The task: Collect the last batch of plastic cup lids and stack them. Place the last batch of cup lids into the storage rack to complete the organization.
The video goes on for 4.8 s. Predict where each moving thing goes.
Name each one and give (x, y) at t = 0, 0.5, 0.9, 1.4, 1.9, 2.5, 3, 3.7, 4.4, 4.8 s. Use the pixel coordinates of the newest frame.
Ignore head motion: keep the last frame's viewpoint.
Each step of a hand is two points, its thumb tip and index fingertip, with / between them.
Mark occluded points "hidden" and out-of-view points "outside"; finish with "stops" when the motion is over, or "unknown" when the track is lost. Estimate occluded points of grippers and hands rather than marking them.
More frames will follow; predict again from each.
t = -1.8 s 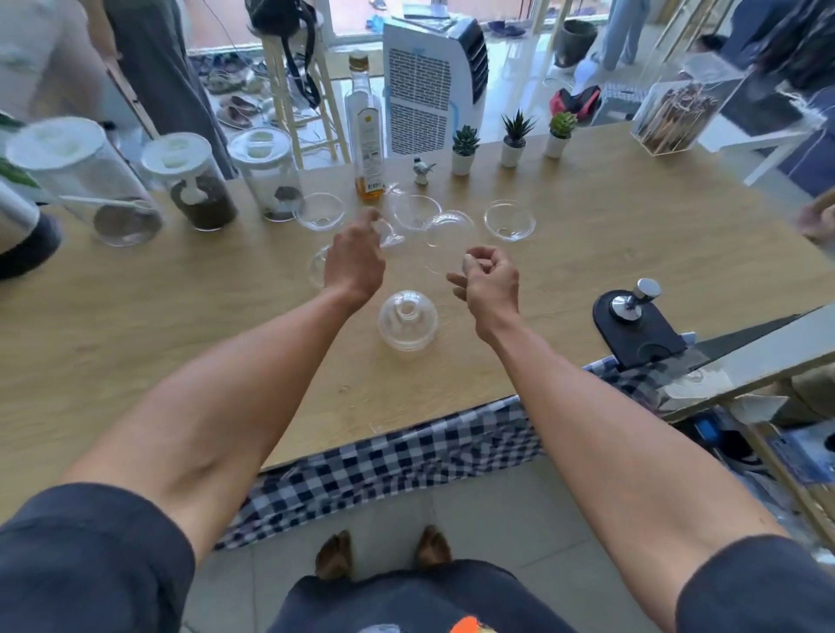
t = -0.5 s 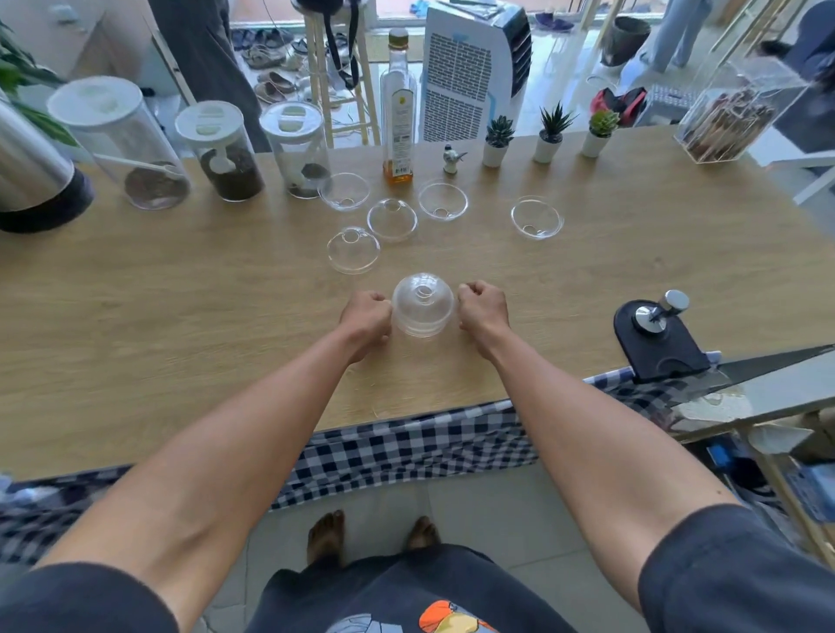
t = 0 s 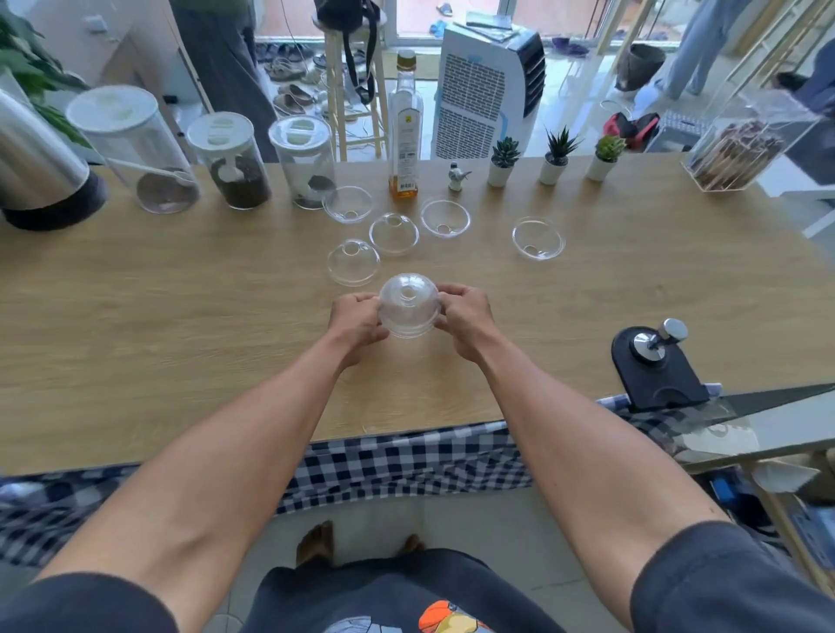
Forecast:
stack of clear dome lids: (408, 304) (344, 252) (143, 254) outside outside outside outside hidden hidden hidden
left hand: (381, 308)/(393, 305) (309, 248)/(318, 253) (107, 263)/(123, 277) outside outside outside outside outside (295, 252)/(287, 208) (364, 257)/(348, 226)
right hand: (433, 306)/(428, 298) (377, 237)/(363, 234) (188, 234)/(165, 246) outside outside outside outside outside (348, 255)/(380, 224) (420, 253)/(435, 227)

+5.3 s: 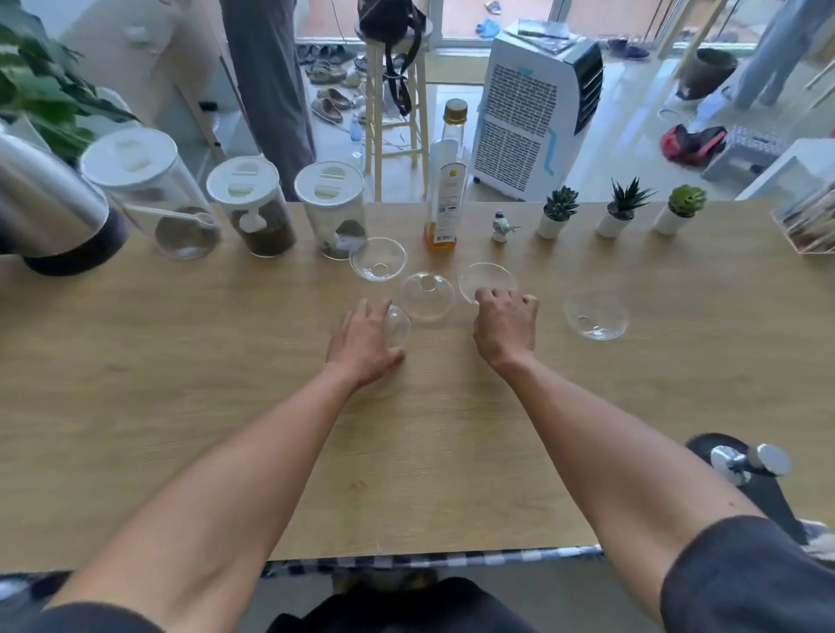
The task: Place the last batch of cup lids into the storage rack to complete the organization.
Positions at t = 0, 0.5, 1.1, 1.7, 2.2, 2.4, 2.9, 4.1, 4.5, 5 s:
clear dome lid: (391, 325) (378, 325) (444, 300) hidden hidden hidden hidden hidden hidden hidden
clear dome lid: (427, 296) (427, 296) (427, 296) (427, 296) (427, 296) (427, 296) (427, 296) (446, 303) (356, 302) (87, 341)
clear dome lid: (488, 283) (450, 257) hidden hidden hidden hidden hidden hidden hidden hidden
clear dome lid: (596, 315) (596, 315) (596, 315) (588, 308) (472, 255) (463, 273) (452, 311) hidden hidden hidden
clear dome lid: (378, 258) (378, 258) (378, 258) (378, 258) (390, 249) (413, 233) (437, 260) hidden hidden hidden
left hand: (406, 354)/(387, 300) (396, 353)/(361, 296) (456, 327)/(431, 269) (434, 291)/(424, 259) (375, 271)/(395, 250) (394, 236)/(399, 219) (416, 279)/(419, 261) (420, 312)/(425, 305) (331, 311)/(337, 303) (21, 361)/(39, 363)
right hand: (495, 313)/(480, 300) (468, 273)/(470, 263) (493, 311)/(490, 311) (568, 328)/(564, 314) (494, 263)/(494, 259) (489, 286)/(486, 282) (479, 325)/(482, 323) (466, 303)/(470, 290) (376, 304)/(372, 288) (133, 331)/(103, 340)

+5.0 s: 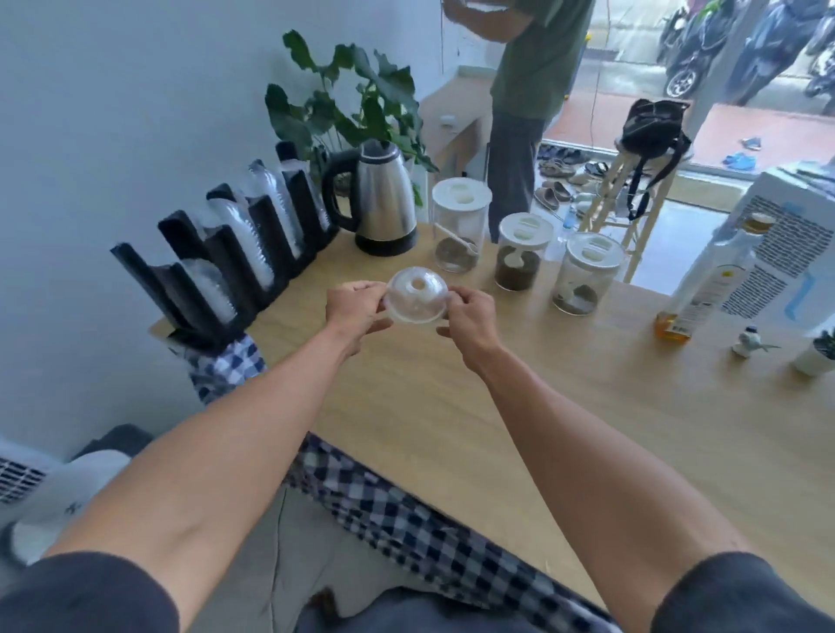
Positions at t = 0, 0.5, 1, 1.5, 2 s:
clear dome lid: (416, 296) (220, 225) (156, 237) (182, 270) (184, 274)
left hand: (389, 292)/(389, 298) (193, 211)/(190, 220) (134, 226)/(133, 228) (163, 261)/(167, 262) (162, 251)/(161, 254)
right hand: (451, 301)/(432, 299) (260, 234)/(244, 231) (193, 248)/(187, 248) (214, 281)/(209, 278) (200, 261)/(205, 268)

